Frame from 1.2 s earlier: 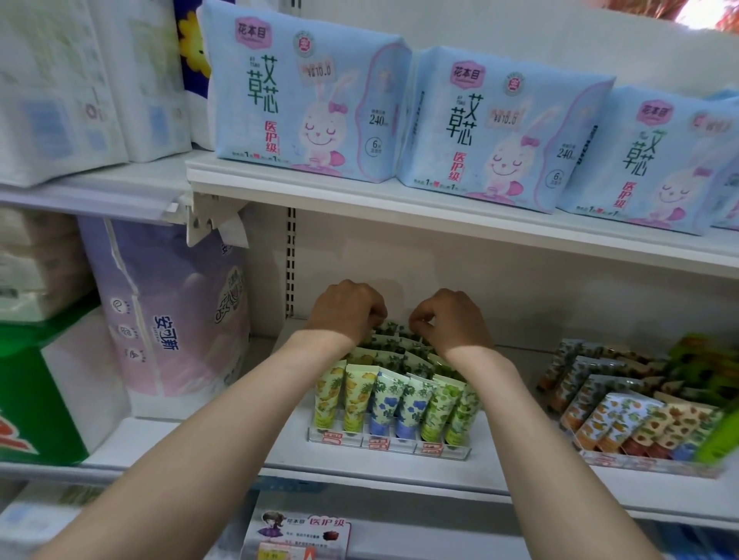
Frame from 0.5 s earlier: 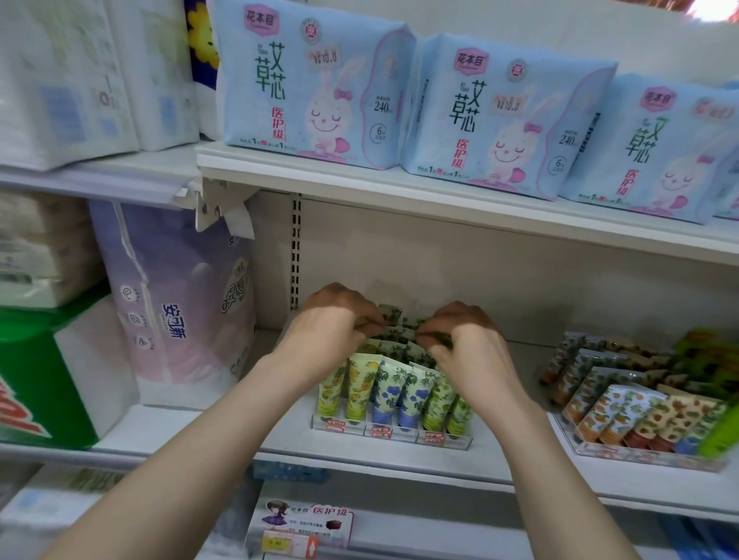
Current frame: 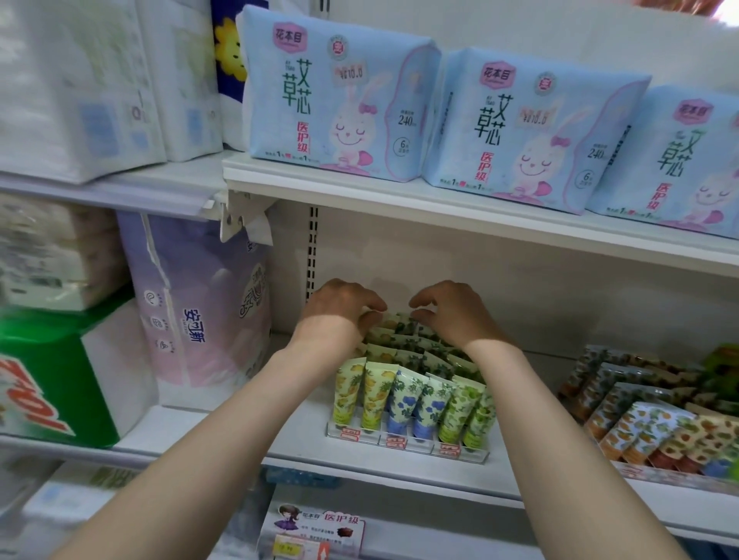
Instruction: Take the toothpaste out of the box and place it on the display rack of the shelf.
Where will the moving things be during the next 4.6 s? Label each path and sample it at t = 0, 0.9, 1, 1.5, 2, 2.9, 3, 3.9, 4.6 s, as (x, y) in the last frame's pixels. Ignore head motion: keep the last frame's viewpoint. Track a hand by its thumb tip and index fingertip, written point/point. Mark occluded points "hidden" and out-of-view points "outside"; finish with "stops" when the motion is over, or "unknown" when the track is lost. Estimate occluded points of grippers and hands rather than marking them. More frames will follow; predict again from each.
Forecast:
left hand: (377, 309)/(385, 300) (378, 304)/(385, 304) (378, 303)/(385, 302) (381, 303)/(388, 304) (391, 307)/(399, 305) (417, 378)/(412, 341) (414, 396)/(408, 353) (402, 404)/(409, 384) (441, 430)/(437, 420)
right hand: (415, 308)/(410, 303) (409, 319)/(403, 319) (413, 319)/(405, 322) (416, 323)/(406, 324) (417, 308)/(409, 305) (443, 356)/(444, 351) (437, 370)/(443, 345) (462, 406)/(465, 385) (564, 437)/(568, 410)

